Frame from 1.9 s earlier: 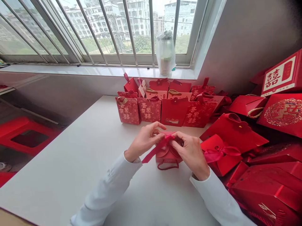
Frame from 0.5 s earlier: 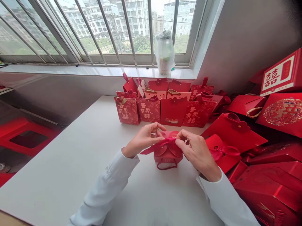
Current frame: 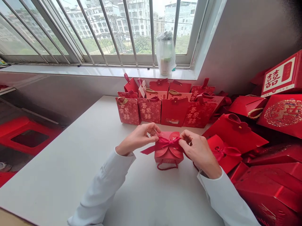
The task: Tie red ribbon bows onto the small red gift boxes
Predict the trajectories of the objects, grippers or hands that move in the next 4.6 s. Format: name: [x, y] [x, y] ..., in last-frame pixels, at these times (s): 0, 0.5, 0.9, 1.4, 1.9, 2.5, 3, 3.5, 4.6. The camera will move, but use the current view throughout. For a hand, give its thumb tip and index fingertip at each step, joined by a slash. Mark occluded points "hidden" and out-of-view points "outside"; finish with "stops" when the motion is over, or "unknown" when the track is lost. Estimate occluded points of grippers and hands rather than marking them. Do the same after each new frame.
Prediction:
left hand: [159, 138]/[161, 136] [168, 141]/[165, 141] [158, 147]/[151, 150] [163, 159]/[154, 167] [165, 146]/[162, 147] [165, 143]/[162, 152] [162, 136]/[154, 143] [162, 133]/[156, 139] [175, 138]/[172, 142]
right hand: [182, 141]/[181, 144] [177, 138]/[176, 144] [176, 138]/[182, 147] [175, 136]/[182, 146] [176, 134]/[184, 146] [174, 139]/[180, 148] [175, 135]/[180, 145] [177, 137]/[179, 139] [180, 141]/[176, 136]

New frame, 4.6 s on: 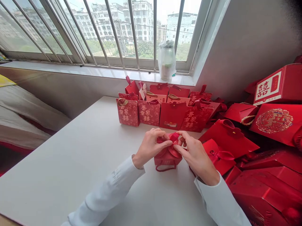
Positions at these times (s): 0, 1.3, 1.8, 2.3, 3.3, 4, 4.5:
left hand: [173, 140]/[170, 145] [172, 141]/[169, 148] [162, 146]/[154, 142] [159, 149]/[151, 153] [168, 136]/[163, 141] [174, 139]/[165, 143] [168, 132]/[169, 139]
right hand: [177, 144]/[174, 139] [172, 162]/[173, 157] [168, 134]/[168, 139] [168, 130]/[169, 134] [172, 128]/[167, 131] [175, 140]/[173, 130] [176, 138]/[176, 129]

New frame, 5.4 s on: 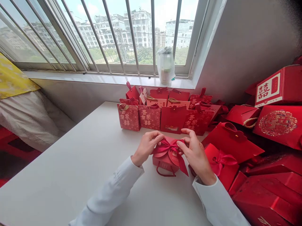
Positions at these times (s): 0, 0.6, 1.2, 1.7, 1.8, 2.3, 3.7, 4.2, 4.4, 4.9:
small red petal-top gift box with gold print and ribbon: [167, 156] [166, 156] [168, 157] [167, 162] [167, 163] stops
left hand: [166, 135]/[162, 143] [166, 133]/[162, 141] [174, 146]/[172, 147] [174, 153]/[170, 153] [175, 152]/[172, 154] [174, 156]/[170, 155] [178, 148]/[177, 153] [176, 148]/[175, 153] [177, 148]/[176, 154] [176, 154]/[176, 151]
right hand: [179, 141]/[181, 132] [178, 140]/[181, 134] [176, 141]/[178, 132] [175, 143]/[176, 132] [176, 143]/[176, 132] [175, 143]/[176, 133] [182, 151]/[181, 150] [183, 152]/[182, 154] [182, 152]/[180, 147] [183, 147]/[177, 144]

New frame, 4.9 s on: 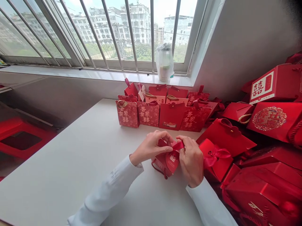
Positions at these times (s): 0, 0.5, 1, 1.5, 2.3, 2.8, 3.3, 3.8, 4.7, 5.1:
small red petal-top gift box with gold print and ribbon: [167, 159] [166, 160] [166, 161] [166, 162] [165, 163] [164, 160] [164, 161] [165, 160] [166, 163] [168, 167]
left hand: [174, 149]/[174, 145] [176, 152]/[175, 143] [173, 152]/[173, 146] [172, 152]/[172, 146] [172, 153]/[173, 149] [157, 146]/[161, 139] [167, 135]/[169, 138] [161, 137]/[157, 144] [152, 153]/[142, 154] [150, 162]/[146, 164]
right hand: [181, 142]/[176, 139] [182, 144]/[175, 137] [183, 146]/[175, 135] [183, 145]/[177, 147] [184, 150]/[176, 142] [183, 149]/[177, 140] [181, 148]/[174, 141] [185, 153]/[175, 140] [184, 154]/[180, 142] [185, 149]/[178, 146]

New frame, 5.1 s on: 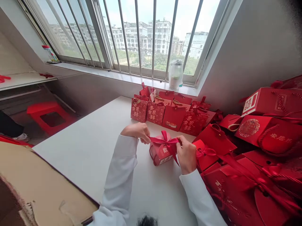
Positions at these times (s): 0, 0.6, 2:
left hand: [149, 143]/[147, 144] [166, 143]/[166, 145] [166, 151]/[166, 153]
right hand: [178, 141]/[173, 139] [175, 140]/[174, 133] [175, 138]/[172, 135]

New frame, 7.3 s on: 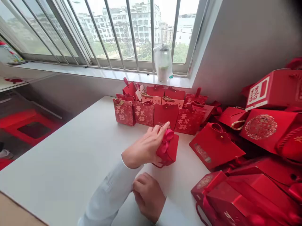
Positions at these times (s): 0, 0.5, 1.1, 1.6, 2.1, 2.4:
small plain red gift box with pink-red ribbon bow: [167, 148] [157, 153] [162, 153] stops
left hand: [166, 163]/[173, 126] [157, 146]/[157, 136] [155, 141]/[146, 145] [161, 139]/[159, 139] [162, 135]/[159, 138] [160, 139]/[156, 143]
right hand: [137, 191]/[129, 194] [164, 169]/[170, 156] [188, 162]/[179, 152] [176, 152]/[179, 147] [179, 149]/[185, 143] [181, 146]/[188, 141]

